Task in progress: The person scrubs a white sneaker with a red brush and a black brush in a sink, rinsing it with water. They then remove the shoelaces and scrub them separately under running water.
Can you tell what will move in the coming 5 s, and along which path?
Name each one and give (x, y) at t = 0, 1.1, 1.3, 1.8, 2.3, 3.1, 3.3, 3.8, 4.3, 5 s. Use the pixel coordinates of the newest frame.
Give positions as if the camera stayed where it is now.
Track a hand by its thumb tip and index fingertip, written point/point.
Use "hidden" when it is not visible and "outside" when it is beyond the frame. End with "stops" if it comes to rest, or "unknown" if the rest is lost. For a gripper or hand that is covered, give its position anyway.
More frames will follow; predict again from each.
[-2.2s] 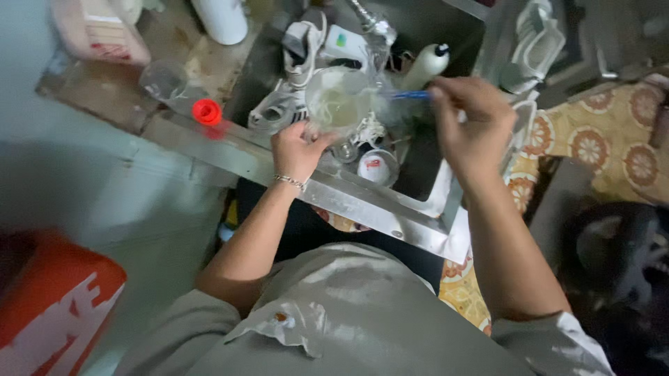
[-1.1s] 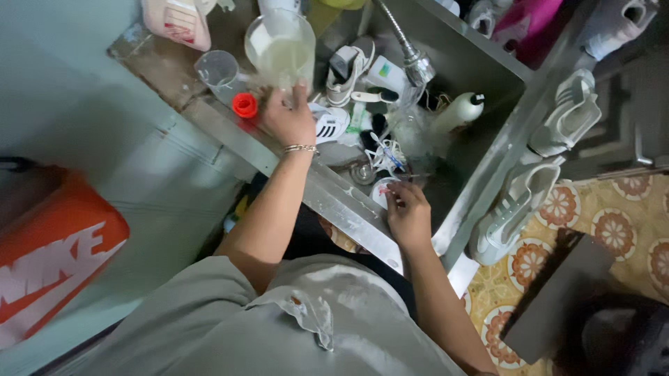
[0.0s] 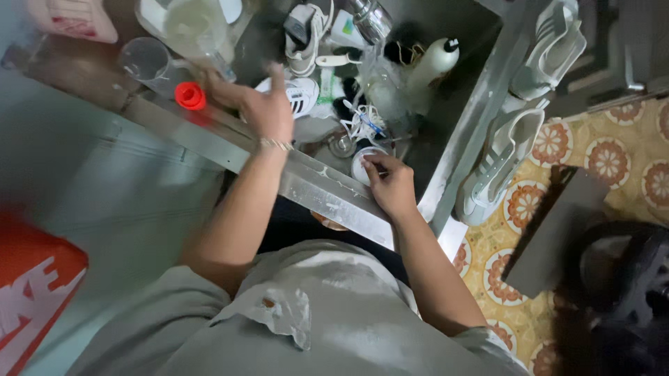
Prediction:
blue toothbrush: (371, 125) (371, 125) (371, 125) (371, 125) (379, 125) (392, 125) (388, 130) (364, 143) stops
chrome flexible faucet sprayer: (371, 21) (348, 43) (351, 42) (342, 47) (350, 46) (351, 50) stops
left hand: (276, 64)/(213, 68) (368, 40)/(360, 49) (373, 36)/(367, 35) (360, 48)/(359, 43) (348, 32)/(362, 41) (349, 31)/(364, 45) (353, 31)/(366, 50) (353, 33)/(366, 49) (352, 29)/(369, 44) unknown
right hand: (365, 165)/(363, 161) (368, 162)/(364, 159) (366, 164)/(362, 160) (373, 155)/(371, 149) (367, 127)/(376, 116) (399, 137)/(401, 144) (394, 147)/(394, 144) (363, 120)/(361, 114) (389, 112)/(399, 114) (381, 142)/(394, 125)

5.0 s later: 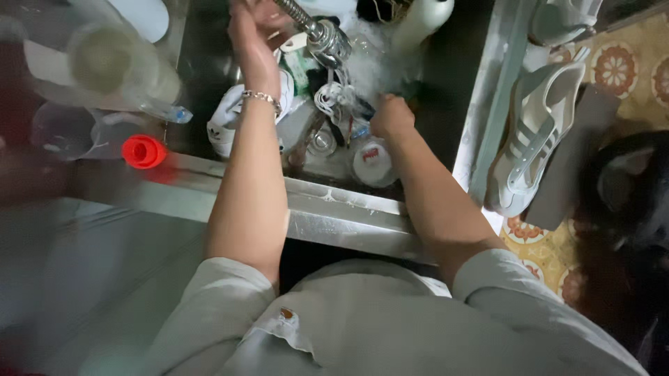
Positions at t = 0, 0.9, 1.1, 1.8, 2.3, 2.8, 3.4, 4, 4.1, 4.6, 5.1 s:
white and grey New Balance sneaker: hidden (283, 1) (341, 78) (354, 111) (348, 198) (354, 219) (355, 221) (358, 193) (355, 193) (345, 184) (356, 175)
red scrub brush: (370, 155) (370, 155) (370, 155) (370, 155) hidden hidden (379, 139) (416, 164) (402, 160) (378, 172) (426, 145)
right hand: (378, 127)/(388, 103) (377, 102)/(377, 116) (378, 72)/(350, 90) (382, 107)/(355, 126) (355, 158)/(360, 160) (355, 156)/(362, 164) (389, 140)/(394, 147) (423, 180)/(425, 145) (407, 187)/(406, 151) (397, 187)/(398, 179) (426, 162)/(428, 139)

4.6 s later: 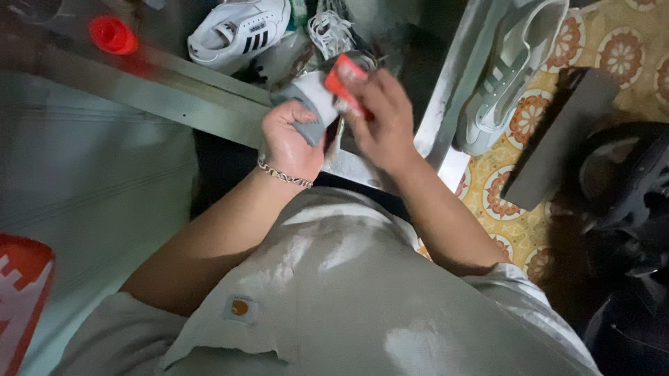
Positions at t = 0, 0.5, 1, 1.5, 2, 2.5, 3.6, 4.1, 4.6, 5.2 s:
white and grey New Balance sneaker: (316, 99) (328, 93) (338, 8) outside outside outside (366, 70) (360, 71) (355, 73) (353, 76)
red scrub brush: (346, 84) (397, 63) (393, 67) (387, 72) (383, 76) (378, 80) (415, 71) (380, 84) (413, 63) (409, 56)
left hand: (310, 116)/(310, 107) (309, 112)/(313, 93) outside outside outside outside (366, 75)/(359, 57) (349, 87)/(347, 76) (342, 83)/(361, 59) (363, 102)/(346, 100)
right hand: (359, 94)/(366, 94) (393, 78)/(399, 56) (392, 77)/(401, 55) (337, 100)/(341, 93) (332, 113)/(346, 110) (379, 103)/(383, 75) (409, 86)/(434, 50) (374, 95)/(376, 80) (397, 78)/(396, 59) (399, 65)/(405, 41)

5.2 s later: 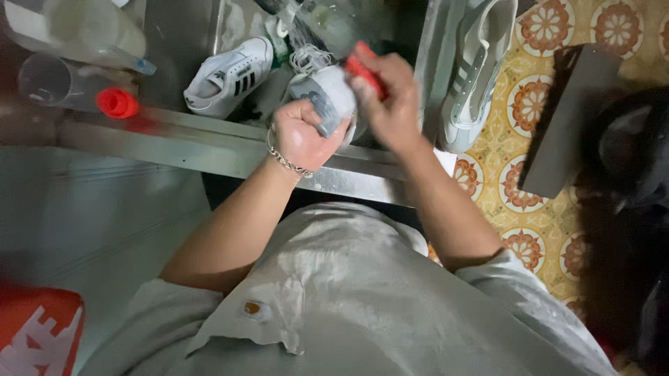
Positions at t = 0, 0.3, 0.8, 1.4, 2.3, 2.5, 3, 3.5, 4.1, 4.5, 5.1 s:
white and grey New Balance sneaker: (324, 96) (318, 104) (323, 100) (319, 94) (322, 79) (315, 89) (320, 93) (318, 92) (318, 90) (323, 78) (316, 89)
red scrub brush: (364, 71) (343, 85) (369, 72) (352, 88) (316, 112) (348, 73) (357, 62) (352, 63) (352, 71) (321, 103) (341, 66)
left hand: (339, 119)/(322, 119) (322, 127)/(321, 117) (318, 134)/(317, 122) (311, 121)/(327, 92) (294, 118)/(302, 101) (295, 112)/(319, 79) (305, 120)/(320, 93) (305, 121)/(314, 100) (308, 124)/(325, 101) (299, 118)/(313, 99) (305, 122)/(302, 119)
right hand: (355, 80)/(357, 59) (339, 98)/(339, 86) (351, 91)/(354, 76) (344, 110)/(347, 88) (328, 121)/(323, 105) (339, 97)/(338, 76) (338, 85)/(338, 70) (337, 88)/(337, 76) (339, 95)/(343, 77) (317, 122)/(318, 104) (329, 94)/(328, 78)

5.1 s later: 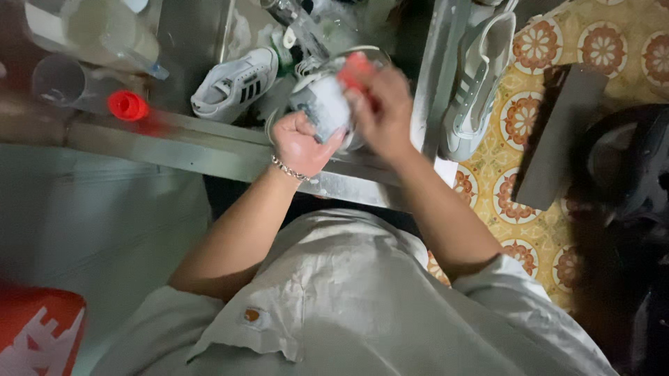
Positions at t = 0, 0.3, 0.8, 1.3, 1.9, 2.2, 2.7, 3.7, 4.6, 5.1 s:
white and grey New Balance sneaker: (326, 97) (328, 101) (329, 99) (327, 95) (322, 90) (318, 74) (354, 89) (272, 62) (250, 46) (305, 80)
red scrub brush: (356, 75) (370, 72) (366, 75) (355, 87) (388, 66) hidden hidden (349, 82) stops
black handled brush: hidden hidden hidden hidden hidden hidden hidden hidden (315, 91) (346, 136)
left hand: (314, 129)/(311, 126) (334, 133)/(333, 121) (319, 134)/(314, 133) (307, 135)/(312, 121) (333, 124)/(306, 123) (295, 116)/(302, 92) (284, 18)/(302, 10) (237, 54)/(270, 52) (220, 38)/(248, 35) (283, 56)/(311, 68)
right hand: (344, 101)/(342, 86) (350, 95)/(346, 83) (347, 101)/(350, 90) (347, 116)/(347, 97) (373, 87)/(381, 72) (341, 127)/(363, 71) (365, 117)/(360, 110) (348, 75)/(344, 67) (326, 92)/(325, 79) (352, 136)/(358, 139)

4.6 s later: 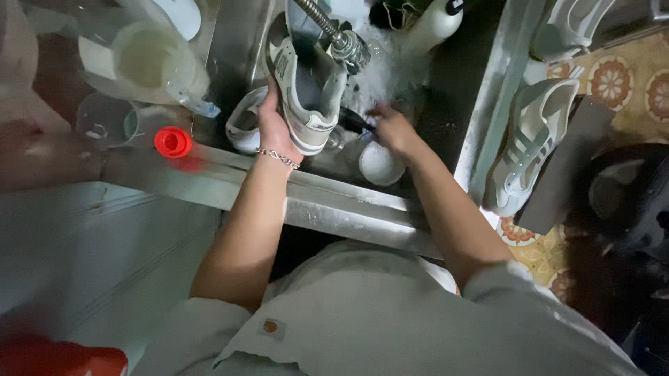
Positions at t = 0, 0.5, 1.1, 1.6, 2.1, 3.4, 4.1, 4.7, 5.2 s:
white and grey New Balance sneaker: (306, 84) (360, 123) (388, 118) (396, 113) (387, 134) (385, 133) (389, 133) (405, 132) (398, 114)
black handled brush: (356, 123) (382, 169) (437, 171) (414, 165) (431, 161) (422, 168) (393, 176) (419, 158) (402, 157)
left hand: (278, 75)/(304, 71) (343, 99)/(366, 109) (373, 102)/(390, 106) (390, 128)/(380, 88) (378, 117)/(367, 139) (377, 115)/(360, 136) (378, 119)/(381, 110) (395, 115)/(374, 143) (384, 102)/(386, 104)
right hand: (369, 127)/(367, 111) (389, 170)/(394, 173) (449, 210)/(449, 177) (425, 187)/(424, 169) (426, 173)/(423, 160) (438, 179)/(429, 180) (409, 180)/(402, 185) (431, 142)/(425, 128) (410, 171)/(404, 176)

